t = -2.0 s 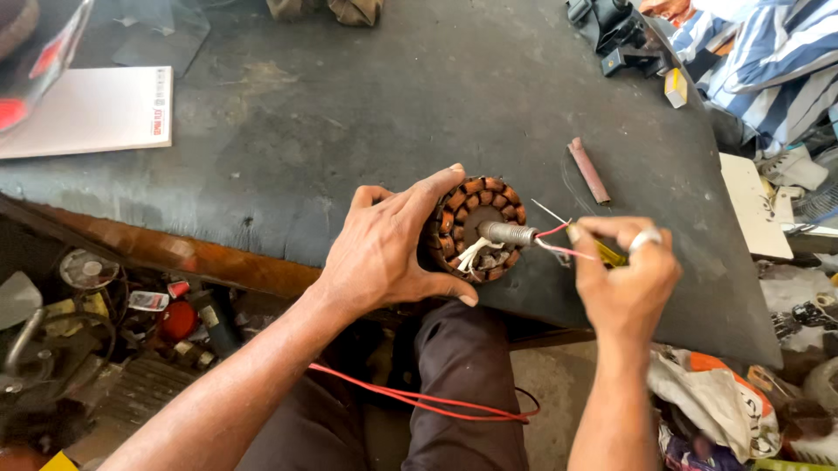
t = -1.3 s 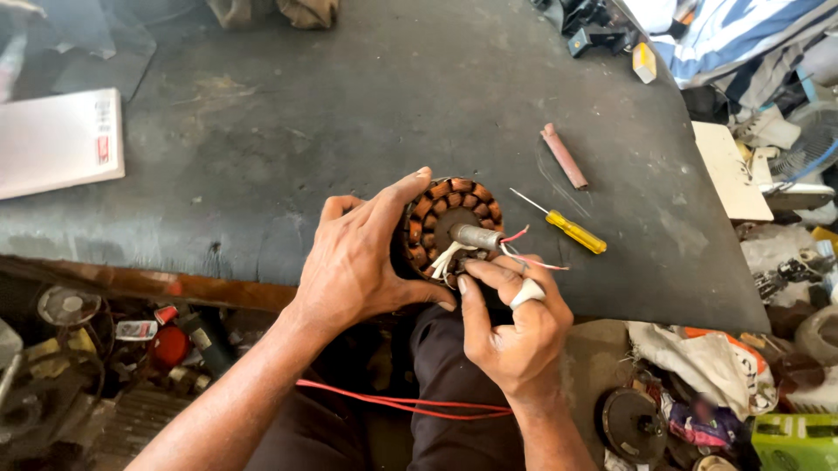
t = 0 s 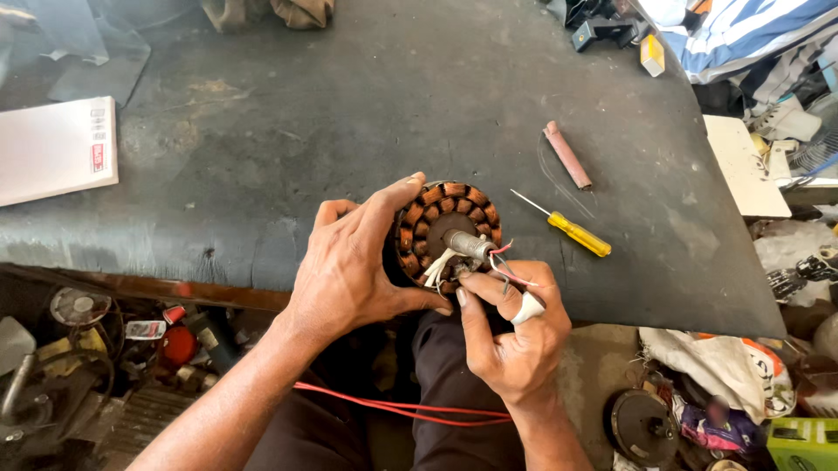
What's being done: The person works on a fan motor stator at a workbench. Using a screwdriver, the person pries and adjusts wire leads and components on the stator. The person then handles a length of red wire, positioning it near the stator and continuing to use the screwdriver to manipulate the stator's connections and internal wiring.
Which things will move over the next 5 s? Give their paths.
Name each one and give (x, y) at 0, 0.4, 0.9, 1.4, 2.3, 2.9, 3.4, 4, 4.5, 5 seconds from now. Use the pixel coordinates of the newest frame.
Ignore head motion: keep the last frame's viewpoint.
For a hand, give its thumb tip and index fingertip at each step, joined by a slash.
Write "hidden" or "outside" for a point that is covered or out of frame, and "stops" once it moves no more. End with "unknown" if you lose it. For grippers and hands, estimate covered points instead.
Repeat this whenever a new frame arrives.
copper-wound fan motor stator: (448, 235) (446, 235) (446, 235) (432, 232) (431, 235) (430, 239) (432, 239) (436, 238) (436, 243) (432, 244)
yellow-handled screwdriver: (563, 224) (563, 224) (587, 216) (576, 267) (525, 299) (514, 299) (524, 296) (532, 284) (558, 276) (555, 282)
left hand: (445, 313)/(413, 180) (441, 303)/(410, 179) (432, 305)/(417, 177) (408, 291)/(405, 171) (407, 302)/(397, 184) (408, 306)/(397, 186) (417, 284)/(400, 183) (431, 289)/(410, 182) (421, 316)/(409, 178) (421, 314)/(408, 182)
right hand: (465, 292)/(469, 277) (537, 257)/(558, 236) (591, 233)/(609, 223) (607, 275)/(612, 258) (504, 303)/(531, 281) (486, 301)/(521, 283) (495, 291)/(523, 282) (507, 284)/(526, 271) (570, 278)/(569, 253) (551, 283)/(552, 265)

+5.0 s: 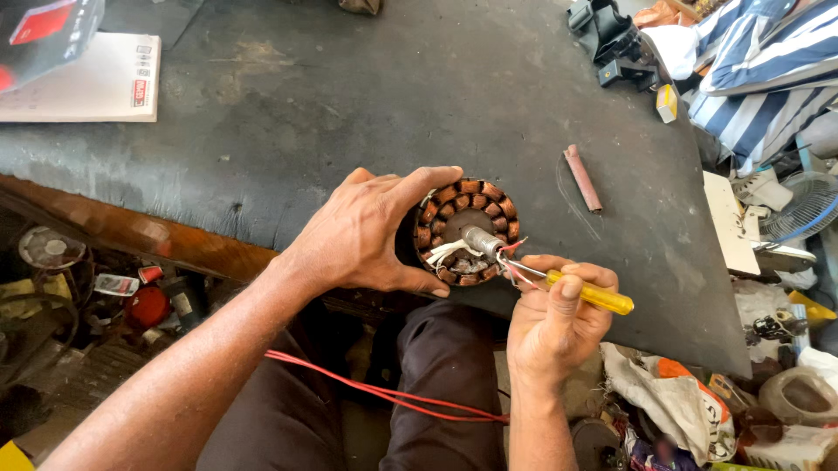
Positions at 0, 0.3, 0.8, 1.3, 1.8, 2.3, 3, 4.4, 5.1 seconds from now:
yellow-handled screwdriver: (574, 285) (567, 287) (570, 286) (572, 288) (559, 287) (578, 301) (520, 279) (576, 298) (537, 277)
right hand: (572, 284)/(571, 270) (576, 290)/(571, 273) (579, 284)/(586, 268) (566, 277)/(575, 272) (552, 281)/(562, 270) (521, 282)/(540, 267) (489, 260)/(494, 252) (551, 298)/(565, 270) (495, 277)/(497, 259)

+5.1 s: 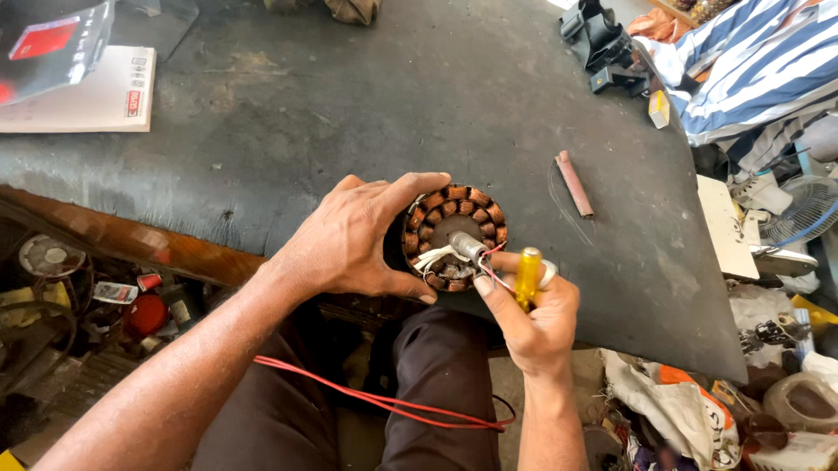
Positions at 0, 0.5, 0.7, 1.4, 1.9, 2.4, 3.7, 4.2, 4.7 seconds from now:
yellow-handled screwdriver: (526, 281) (521, 282) (571, 277) (546, 231) stops
folded reddish sandpaper: (574, 184) (574, 184) (574, 184) (563, 182) (526, 279) (523, 323) (535, 292) (514, 319) (471, 284)
right hand: (485, 281)/(487, 264) (482, 278)/(484, 273) (526, 275)/(531, 263) (572, 192)/(582, 180) (520, 277)/(503, 240) (560, 315)/(509, 275) (550, 300)/(555, 284) (519, 303)/(521, 282) (478, 279)/(492, 265)

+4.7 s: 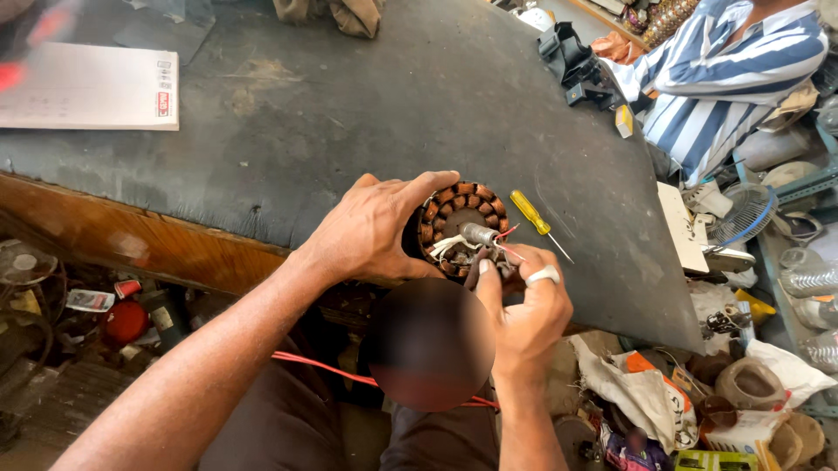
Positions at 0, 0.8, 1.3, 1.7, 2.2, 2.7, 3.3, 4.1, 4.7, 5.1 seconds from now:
folded reddish sandpaper: (486, 266) (521, 297) (499, 266) (505, 278) (506, 283) (520, 281) (521, 287) (504, 281) (509, 282) (491, 264)
right hand: (488, 264)/(501, 251) (522, 292)/(536, 260) (494, 265)/(520, 248) (498, 275)/(511, 264) (504, 281)/(515, 267) (513, 279)/(547, 255) (509, 287)/(535, 258) (499, 280)/(511, 265) (505, 275)/(517, 258) (486, 264)/(499, 247)

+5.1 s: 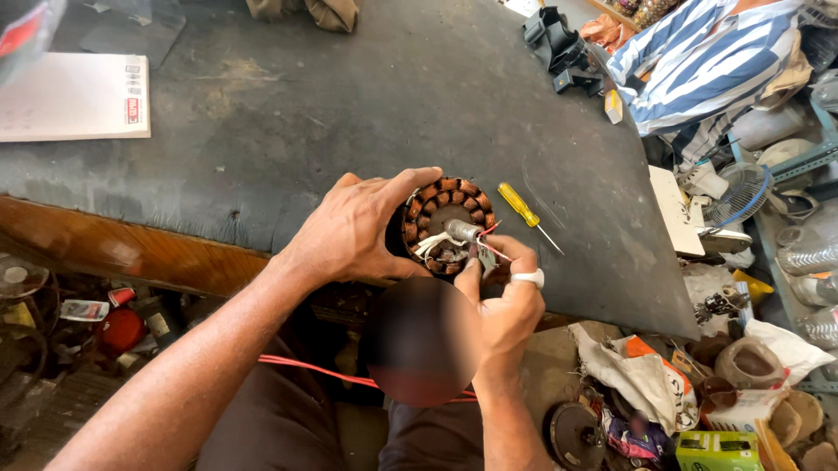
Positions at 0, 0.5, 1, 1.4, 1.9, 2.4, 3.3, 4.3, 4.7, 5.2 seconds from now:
copper-wound fan motor stator: (448, 226) (450, 226) (449, 227) (444, 219) (415, 212) stops
folded reddish sandpaper: (481, 259) (498, 278) (489, 266) (573, 212) (559, 209) stops
red two-lead wire: (359, 379) (359, 379) (359, 379) (359, 379) (359, 379) outside outside (553, 397) (541, 395) (550, 404)
left hand: (428, 285)/(432, 170) (427, 287)/(435, 170) (426, 289)/(433, 171) (425, 285)/(433, 167) (278, 381)/(253, 364) (136, 405)/(137, 391) (414, 452)/(381, 351) (340, 308)/(349, 277) (346, 300)/(352, 272) (337, 303)/(341, 271)
right hand: (475, 258)/(488, 241) (490, 278)/(497, 260) (474, 265)/(505, 230) (576, 199)/(597, 179) (464, 339)/(468, 331) (367, 468)/(346, 458) (425, 422)/(406, 389) (603, 281)/(597, 267) (589, 276)/(584, 264) (587, 276)/(582, 261)

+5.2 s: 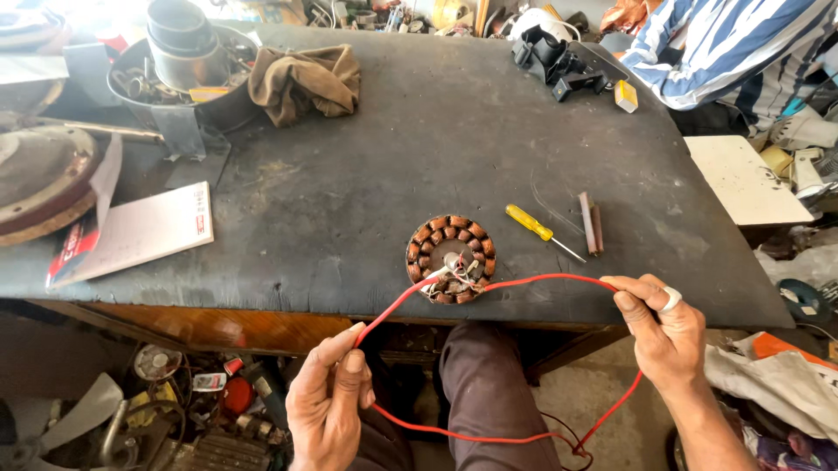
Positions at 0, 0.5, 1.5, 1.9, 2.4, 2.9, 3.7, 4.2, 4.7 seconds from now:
right hand: (619, 293)/(609, 278) (620, 292)/(611, 279) (613, 292)/(606, 279) (615, 293)/(608, 280) (606, 291)/(603, 276) (610, 291)/(605, 279) (602, 295)/(599, 280) stops

